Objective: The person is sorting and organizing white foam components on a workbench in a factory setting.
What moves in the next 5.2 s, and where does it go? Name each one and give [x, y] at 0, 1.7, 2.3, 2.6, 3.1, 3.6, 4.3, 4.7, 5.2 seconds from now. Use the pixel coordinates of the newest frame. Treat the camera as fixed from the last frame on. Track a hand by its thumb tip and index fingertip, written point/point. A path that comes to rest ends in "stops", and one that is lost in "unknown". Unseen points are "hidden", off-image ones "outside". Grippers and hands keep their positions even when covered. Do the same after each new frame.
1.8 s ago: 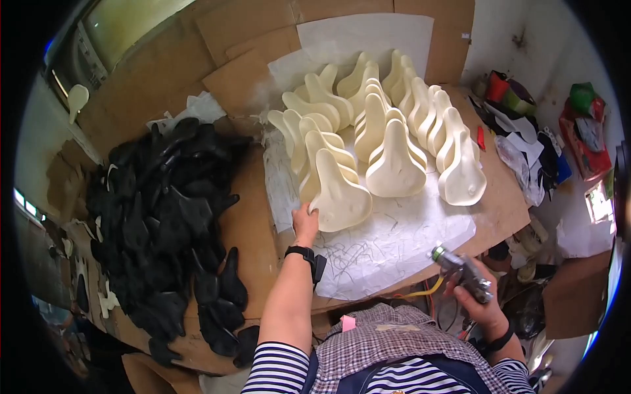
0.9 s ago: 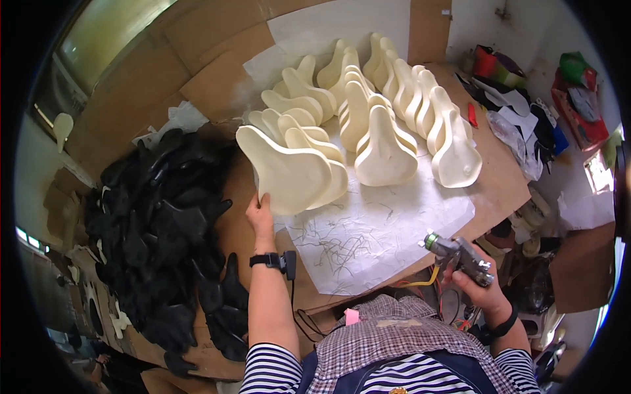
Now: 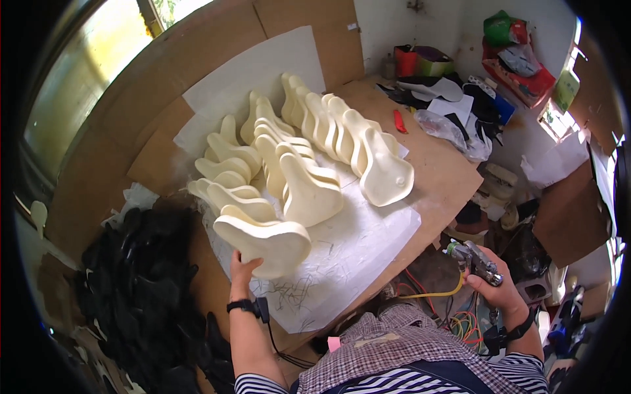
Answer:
metal spray gun: [475, 262] [401, 253] [348, 313] [345, 304] [408, 222] hidden hidden hidden hidden
small bunch of white foam saddle pads: [266, 243] [316, 283] hidden hidden hidden hidden hidden hidden hidden
left hand: [262, 259]/[251, 246] [334, 313]/[307, 306] outside [340, 393]/[340, 391] outside [343, 388]/[342, 387] outside [408, 381]/[406, 381] outside
right hand: [468, 279]/[468, 247] [413, 264]/[394, 257] [361, 318]/[340, 317] [359, 304]/[338, 306] [418, 224]/[400, 220] [364, 211]/[349, 203] outside outside outside

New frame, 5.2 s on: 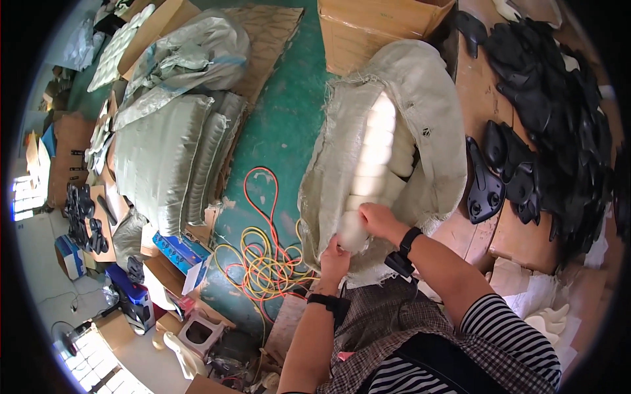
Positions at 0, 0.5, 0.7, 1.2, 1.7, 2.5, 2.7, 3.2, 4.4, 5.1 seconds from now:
grey woven sack: [385, 158] [389, 149] [389, 151] [389, 145] [381, 143] [382, 155] [377, 147] [376, 147] [394, 121] [394, 121]
stack of white foam saddle pads: [365, 197] [365, 197] [365, 197] [352, 209] [332, 203] [342, 206] [342, 206] [337, 211] [361, 224] [387, 239]
left hand: [347, 251]/[340, 236] [335, 248]/[321, 238] [347, 266]/[343, 265] [370, 268]/[369, 269] [333, 257]/[328, 250] [316, 252]/[317, 251] [317, 254]/[319, 253] [308, 252]/[311, 249] [367, 197]/[387, 160] [370, 224]/[385, 202]
right hand: [364, 217]/[365, 216] [360, 205]/[361, 205] [383, 228]/[385, 225] [351, 216]/[367, 195] [341, 199]/[343, 186] [384, 294]/[385, 289] [358, 263]/[357, 255] [359, 273]/[364, 258] [370, 262]/[372, 261] [400, 274]/[401, 269]

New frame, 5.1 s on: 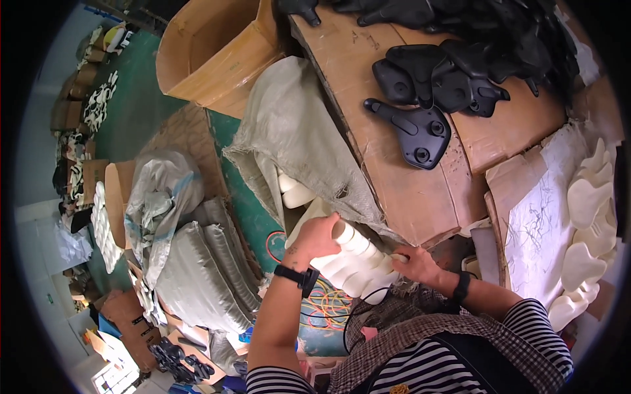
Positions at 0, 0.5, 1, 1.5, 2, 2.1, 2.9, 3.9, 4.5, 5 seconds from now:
stack of white foam saddle pads: [347, 256] [295, 282] [470, 275] [566, 227] [562, 221] [567, 222] [538, 237] [558, 280] [564, 250] hidden
left hand: [337, 247]/[338, 221] [288, 322]/[247, 301] [419, 333]/[387, 323] [560, 253]/[566, 224] [566, 247]/[569, 212] [566, 252]/[569, 219] [515, 189]/[508, 186] [433, 232]/[426, 228] outside [153, 384]/[139, 388]
right hand: [394, 263]/[396, 256] [382, 301]/[376, 269] [551, 300]/[576, 272] [592, 211]/[596, 208] [547, 264]/[551, 247] [549, 265]/[567, 238] [574, 280]/[586, 250] [568, 288]/[575, 275] [598, 263]/[602, 255] unknown

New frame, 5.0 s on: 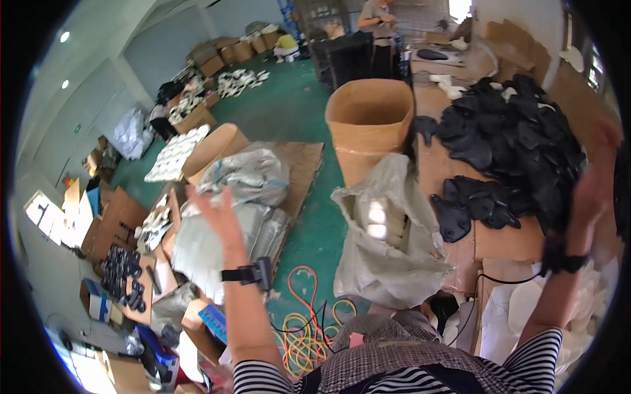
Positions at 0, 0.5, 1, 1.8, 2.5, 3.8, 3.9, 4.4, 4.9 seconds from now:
grey woven sack: [389, 236] [399, 233] [391, 219] [423, 247] [409, 239] [399, 162] stops
long stack of white foam saddle pads: [377, 219] [377, 219] [377, 219] [389, 234] [375, 234] [354, 226] [341, 222] [397, 200] hidden
left hand: [230, 190]/[195, 186] [359, 276]/[352, 275] [371, 261]/[363, 264] [366, 228]/[364, 235] [367, 231]/[357, 238] [325, 271]/[296, 258] [309, 282]/[275, 266] [275, 314]/[251, 264] [540, 323]/[548, 242]

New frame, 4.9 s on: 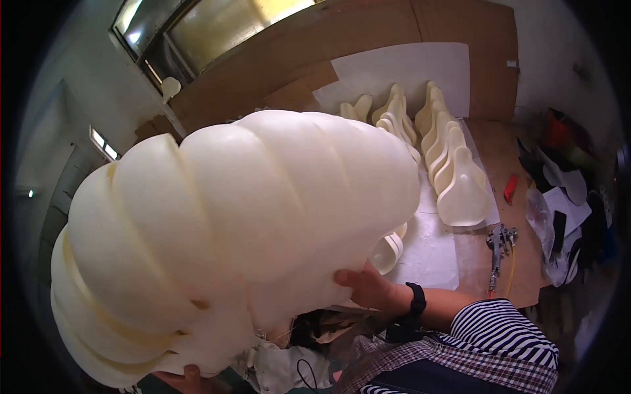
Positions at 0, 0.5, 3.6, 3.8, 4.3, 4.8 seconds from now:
long stack of white foam saddle pads: [237, 231] [382, 208] [455, 194] [425, 205] [445, 202] [443, 201]
left hand: [179, 364]/[145, 344] [322, 260]/[282, 186] [449, 294]/[439, 260] [438, 280]/[419, 254] [442, 283]/[426, 255] [435, 306]/[411, 265]
right hand: [335, 274]/[317, 252] [437, 280]/[416, 271] [484, 147]/[478, 135] [452, 237]/[447, 207] [472, 166]/[471, 153] [499, 170]/[501, 159]

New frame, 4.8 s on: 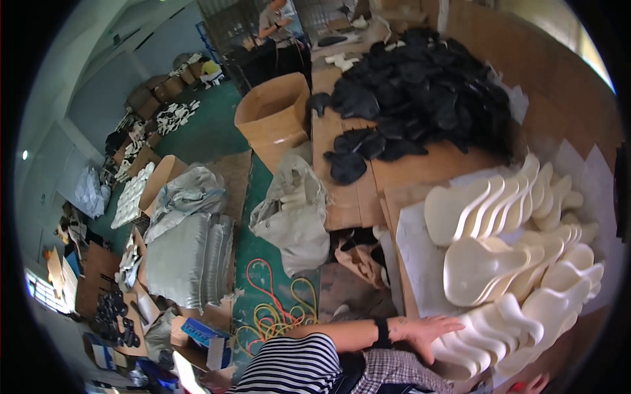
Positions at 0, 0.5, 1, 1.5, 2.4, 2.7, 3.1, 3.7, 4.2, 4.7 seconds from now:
long stack of white foam saddle pads: [518, 325] [508, 325] [508, 325] [508, 325] [506, 333] [515, 346] stops
white foam saddle pad: hidden hidden [434, 359] [434, 359] [442, 358] [432, 368] [433, 295] [431, 366] [414, 386] [423, 369]
white foam saddle pad: hidden hidden hidden hidden hidden hidden outside outside outside [452, 387]
left hand: [420, 363]/[457, 323] [393, 341]/[416, 320] [400, 248]/[404, 235] [474, 312]/[475, 303] [430, 331]/[442, 325] [423, 339]/[433, 333] [409, 275]/[416, 265] [432, 334]/[442, 331] [425, 347]/[432, 347] [439, 341]/[446, 341]
right hand: [537, 365]/[546, 362] [486, 336]/[504, 331] outside outside outside outside outside outside outside outside

